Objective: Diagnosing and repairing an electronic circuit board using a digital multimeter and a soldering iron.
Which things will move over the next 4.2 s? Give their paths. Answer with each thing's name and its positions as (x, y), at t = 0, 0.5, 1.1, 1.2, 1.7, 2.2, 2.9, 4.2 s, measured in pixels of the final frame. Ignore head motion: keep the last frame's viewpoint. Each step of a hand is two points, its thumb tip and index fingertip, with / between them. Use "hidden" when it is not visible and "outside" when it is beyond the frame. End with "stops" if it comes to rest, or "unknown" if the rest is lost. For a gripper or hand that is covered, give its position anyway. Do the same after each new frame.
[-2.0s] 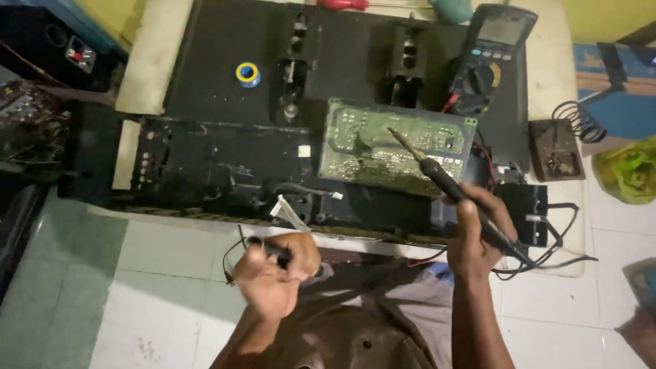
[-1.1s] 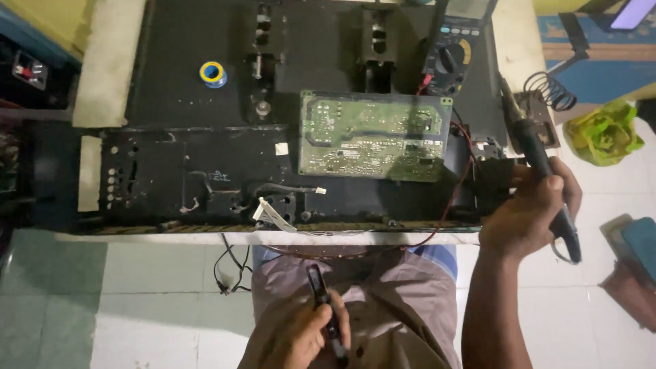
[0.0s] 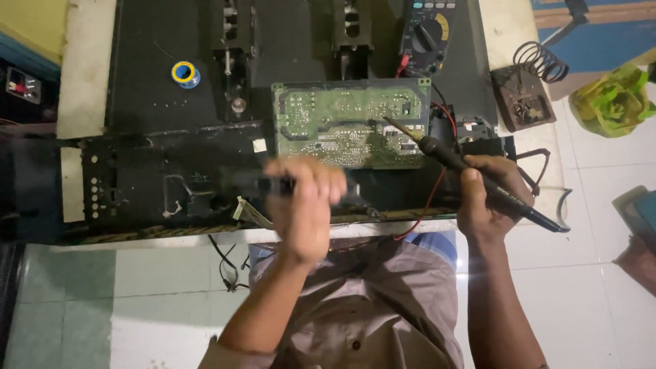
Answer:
black soldering iron: (472, 174) (454, 167) (449, 162) (448, 163) (451, 159) (479, 155) (473, 164) (459, 180)
black desoldering pump: (308, 189) (321, 70) (341, 63) (341, 63) (342, 68) (318, 88) (290, 112) (322, 101)
light green circuit board: (352, 125) (352, 125) (352, 125) (352, 125) (355, 124) (354, 128) (362, 147) (362, 147)
left hand: (308, 181)/(310, 186) (351, 69)/(350, 76) (365, 63)/(365, 64) (366, 63)/(367, 62) (368, 67)/(369, 76) (346, 193)/(336, 103) (305, 120)/(302, 99) (352, 100)/(344, 89)
right hand: (472, 170)/(470, 161) (452, 167)/(452, 155) (443, 164)/(444, 149) (442, 164)/(444, 149) (448, 166)/(451, 149) (480, 158)/(487, 140) (481, 167)/(478, 154) (454, 173)/(451, 166)

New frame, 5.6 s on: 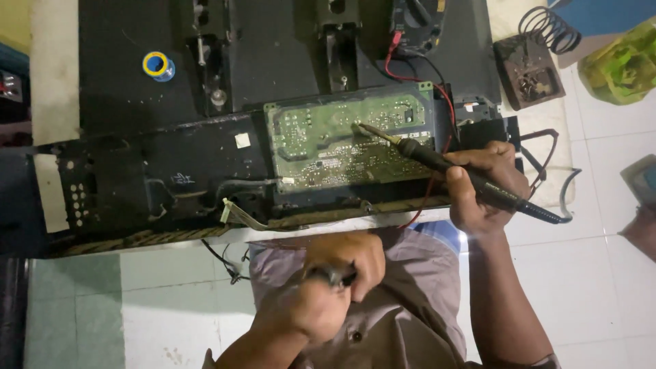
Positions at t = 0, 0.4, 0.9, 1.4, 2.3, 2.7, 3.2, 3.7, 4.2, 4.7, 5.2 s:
black soldering iron: (456, 172) (451, 169) (451, 167) (450, 167) (440, 173) (442, 171) (442, 168) (440, 170) (431, 167) stops
black desoldering pump: (334, 276) (309, 219) (319, 85) (323, 86) (246, 154) (256, 137) (294, 94) (300, 104) (290, 193) (285, 96) (293, 97)
left hand: (342, 269)/(354, 300) (326, 215)/(338, 228) (350, 80)/(344, 73) (351, 84)/(345, 74) (239, 144)/(276, 165) (277, 131)/(273, 128) (322, 90)/(306, 79) (323, 93)/(313, 89) (288, 190)/(320, 211) (319, 88)/(302, 82) (313, 86)/(304, 83)
right hand: (456, 169)/(452, 163) (448, 163)/(443, 155) (446, 163)/(442, 154) (445, 161)/(441, 153) (442, 168)/(442, 158) (437, 167)/(437, 155) (440, 162)/(437, 154) (440, 163)/(438, 155) (424, 165)/(425, 151) (426, 163)/(427, 149) (438, 163)/(435, 153)

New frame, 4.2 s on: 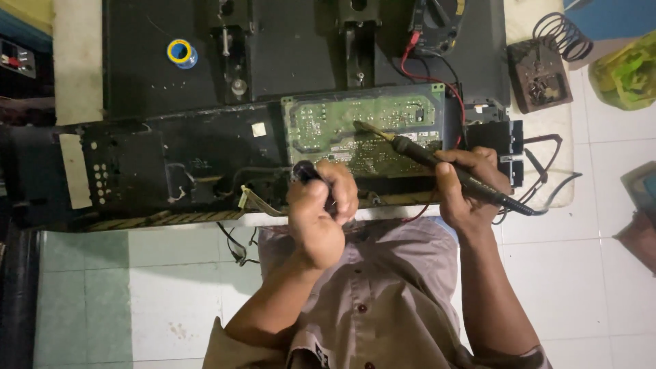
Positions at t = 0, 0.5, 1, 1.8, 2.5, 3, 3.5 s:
black soldering iron: (444, 168) (445, 167) (448, 168) (436, 167) (434, 165) (637, 149) (620, 83)
black desoldering pump: (316, 188) (316, 98) (324, 100) (302, 196) (311, 105) hidden hidden
left hand: (315, 185)/(342, 205) (348, 92)/(334, 86) (343, 91)/(335, 87) (304, 186)/(296, 174) (336, 98)/(311, 86) (239, 256)/(230, 253) unknown
right hand: (437, 166)/(439, 153) (439, 164)/(441, 151) (451, 165)/(448, 155) (427, 168)/(431, 153) (425, 167)/(430, 150) (655, 142)/(642, 145) (646, 76)/(620, 75)

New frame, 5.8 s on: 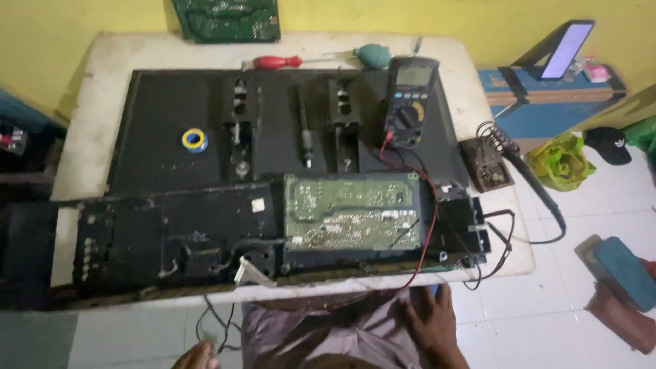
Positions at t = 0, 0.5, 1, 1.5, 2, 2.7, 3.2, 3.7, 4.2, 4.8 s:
light green circuit board: (353, 212) (353, 212) (353, 212) (353, 212) (357, 213) (358, 211) (352, 197) stops
left hand: (218, 351)/(210, 343) (275, 229)/(263, 203) (309, 158)/(302, 147) (310, 159)/(304, 155) (326, 186)/(310, 173) (325, 184)/(305, 177) (319, 172)/(300, 164) stops
right hand: (401, 306)/(416, 283) (429, 316)/(428, 321) (391, 204)/(395, 204) (392, 164)/(395, 158) (395, 188)/(401, 177) (396, 171)/(400, 176) (394, 173)/(402, 169) (394, 176)/(402, 164) (389, 175)/(399, 163) (408, 158)/(402, 162)

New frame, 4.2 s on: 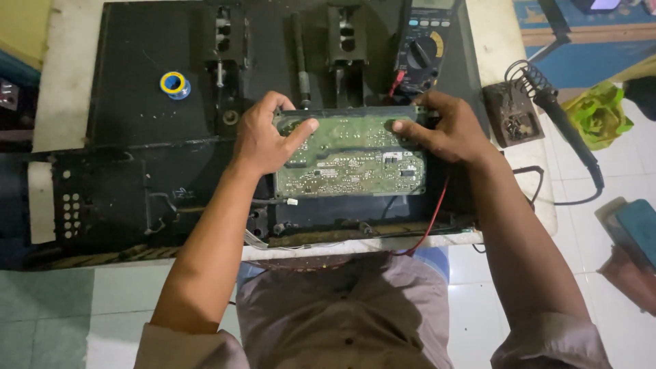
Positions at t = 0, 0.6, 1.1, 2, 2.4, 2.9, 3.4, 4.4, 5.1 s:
right hand: (395, 125)/(407, 112) (418, 104)/(411, 110) (404, 116)/(406, 112) (404, 121)/(409, 111) (405, 124)/(410, 112) (403, 124)/(410, 112) (400, 123)/(409, 111) (392, 140)/(401, 114) (393, 148)/(399, 115)

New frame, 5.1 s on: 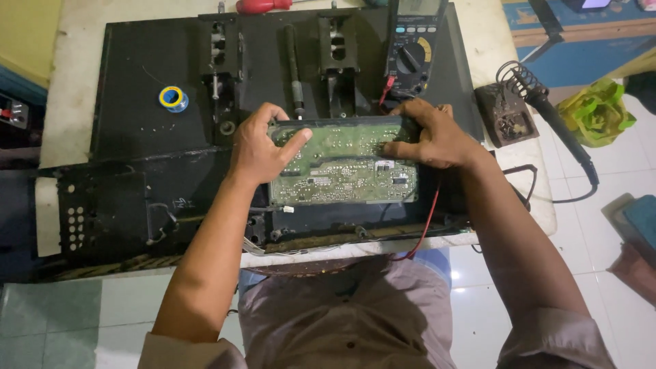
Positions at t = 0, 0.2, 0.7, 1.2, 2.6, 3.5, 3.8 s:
right hand: (386, 152)/(391, 120) (385, 151)/(390, 121) (384, 144)/(390, 120) (388, 146)/(391, 121) (390, 135)/(391, 120) (414, 110)/(419, 96) (499, 219)/(527, 208)

